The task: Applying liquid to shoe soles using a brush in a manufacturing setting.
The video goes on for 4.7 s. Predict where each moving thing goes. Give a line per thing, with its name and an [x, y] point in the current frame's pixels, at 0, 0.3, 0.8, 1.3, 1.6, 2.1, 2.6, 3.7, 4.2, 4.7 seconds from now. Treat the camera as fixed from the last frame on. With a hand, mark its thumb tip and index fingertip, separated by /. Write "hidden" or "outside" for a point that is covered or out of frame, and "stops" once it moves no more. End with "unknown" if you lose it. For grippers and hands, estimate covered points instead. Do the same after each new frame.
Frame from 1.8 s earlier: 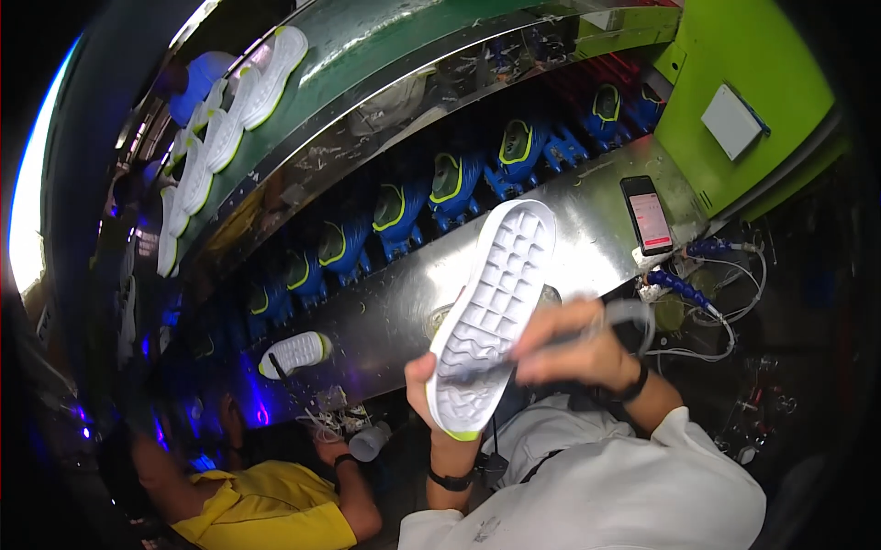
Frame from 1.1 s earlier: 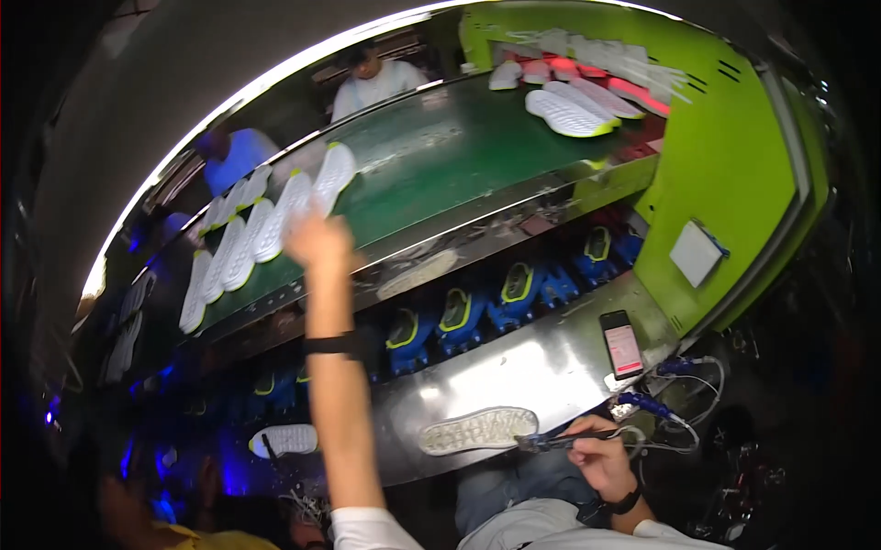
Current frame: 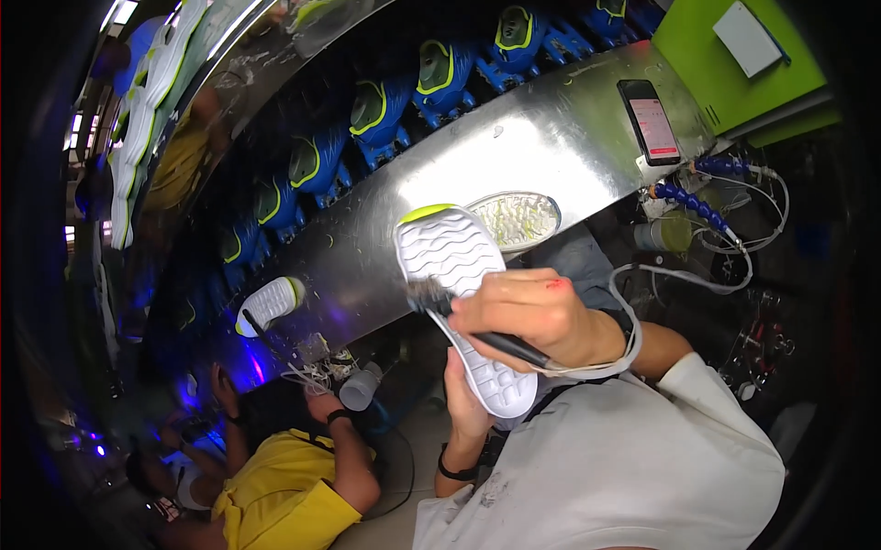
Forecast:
black brush with feed tube: [482, 330] [510, 393] [557, 387] [582, 308] [569, 255] [501, 345] [560, 348] [601, 342] [579, 392] [509, 463]
white sole with lime trim: [464, 305] [431, 281] [542, 250] [412, 300] [493, 308] [476, 301] [476, 301] [523, 293] [523, 304] [515, 287]
left hand: [440, 350]/[476, 315] [414, 335]/[456, 278] [477, 273]/[535, 264] [400, 324]/[423, 275] [457, 331]/[481, 277] [432, 345]/[461, 280] [419, 330]/[456, 263] [407, 285]/[474, 243] [365, 338]/[451, 285] [352, 321]/[429, 246]
right hand: [471, 332]/[463, 319] [505, 404]/[492, 395] [547, 404]/[539, 400] [592, 326]/[589, 300] [553, 272]/[557, 247] [499, 358]/[490, 346] [553, 377]/[544, 348] [591, 362]/[589, 352] [572, 406]/[570, 392] [504, 483]/[480, 468]

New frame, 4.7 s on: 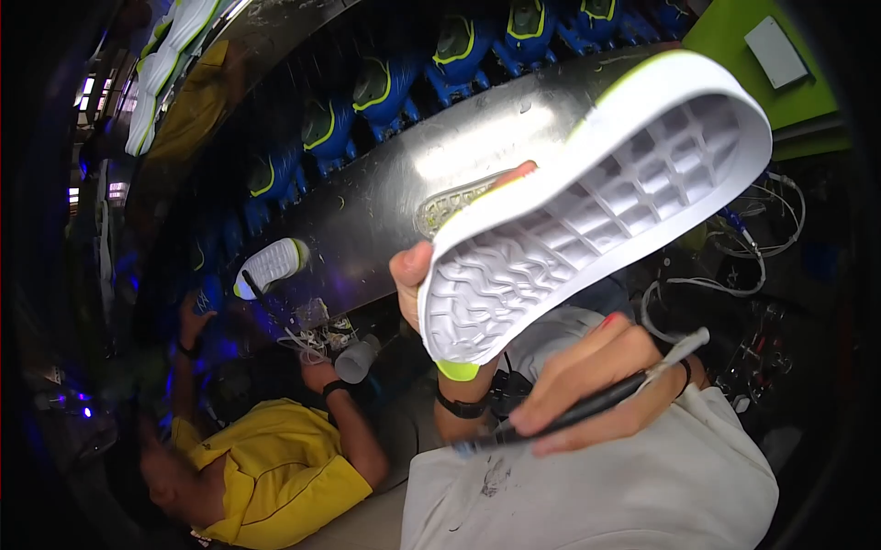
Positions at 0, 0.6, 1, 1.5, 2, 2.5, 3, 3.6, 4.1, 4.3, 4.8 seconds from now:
black brush with feed tube: [564, 415] [577, 179] [710, 255] [650, 246] [662, 244] [487, 265] [545, 336] [598, 356] [487, 329] [506, 314] [577, 346]
white sole with lime trim: [585, 213] [503, 194] hidden hidden hidden hidden hidden hidden hidden hidden hidden
white sole with lime trim: hidden hidden hidden outside [554, 254] [489, 285] [468, 239] [428, 292] [471, 295] [471, 285] [534, 236]
left hand: [399, 237]/[494, 171] [418, 233]/[467, 166] unknown
right hand: [553, 443]/[534, 418] [577, 194]/[571, 166] [727, 290]/[725, 242] [651, 262]/[648, 234] [667, 257]/[665, 231] [480, 271]/[471, 254] [529, 367]/[525, 343] [587, 374]/[583, 347] [478, 340]/[471, 324] [501, 329]/[498, 311] [557, 379]/[550, 348]

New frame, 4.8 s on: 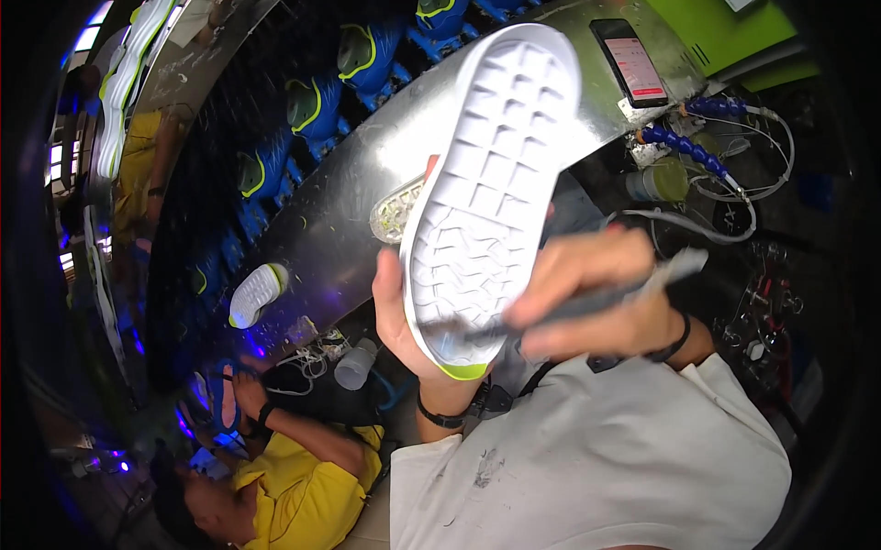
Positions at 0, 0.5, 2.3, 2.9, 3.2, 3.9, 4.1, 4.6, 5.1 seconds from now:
black brush with feed tube: [551, 313] [537, 400] [598, 221] [547, 245] [412, 341] [458, 407] [499, 430] [394, 265] [453, 392]
white sole with lime trim: [489, 203] [599, 238] hidden hidden hidden hidden hidden hidden hidden
white sole with lime trim: hidden hidden [193, 40] [433, 265] [413, 294] [481, 262] [310, 261] [418, 308] [393, 296]
left hand: [378, 240]/[444, 168] [390, 280]/[468, 219] [151, 122]/[111, 150] [463, 321]/[463, 282] [401, 350]/[432, 308] [365, 283]/[428, 266] [297, 354]/[318, 287] [383, 347]/[410, 297] [346, 349]/[375, 280]
right hand: [536, 351]/[521, 320] [526, 413]/[509, 395] [601, 241]/[598, 213] [535, 262]/[535, 224] [411, 351]/[390, 340] [460, 420]/[438, 417] [529, 436]/[514, 441] [393, 275]/[371, 258] [448, 413]/[431, 405]

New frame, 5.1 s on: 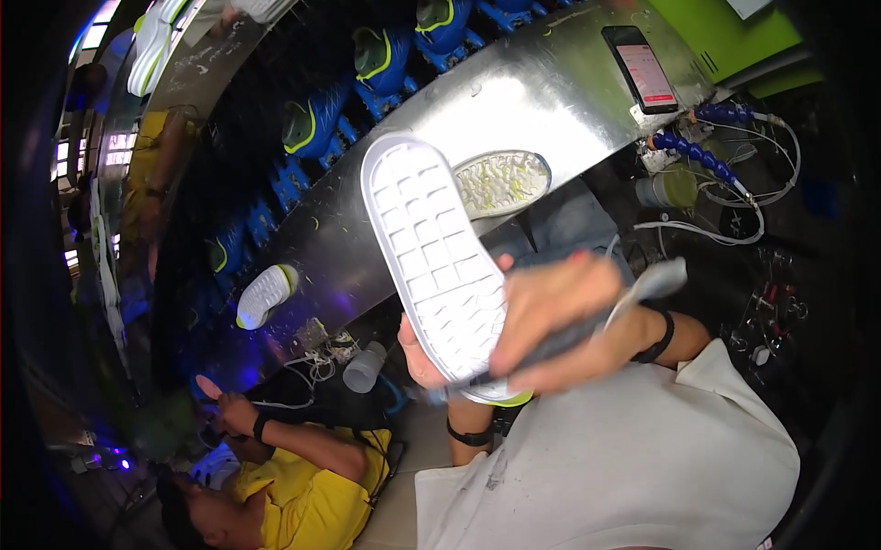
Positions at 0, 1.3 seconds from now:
black brush with feed tube: [530, 357] [589, 287]
white sole with lime trim: [443, 268] [471, 188]
left hand: [390, 323]/[429, 247] [347, 270]/[430, 182]
right hand: [521, 383]/[510, 371] [563, 306]/[548, 256]

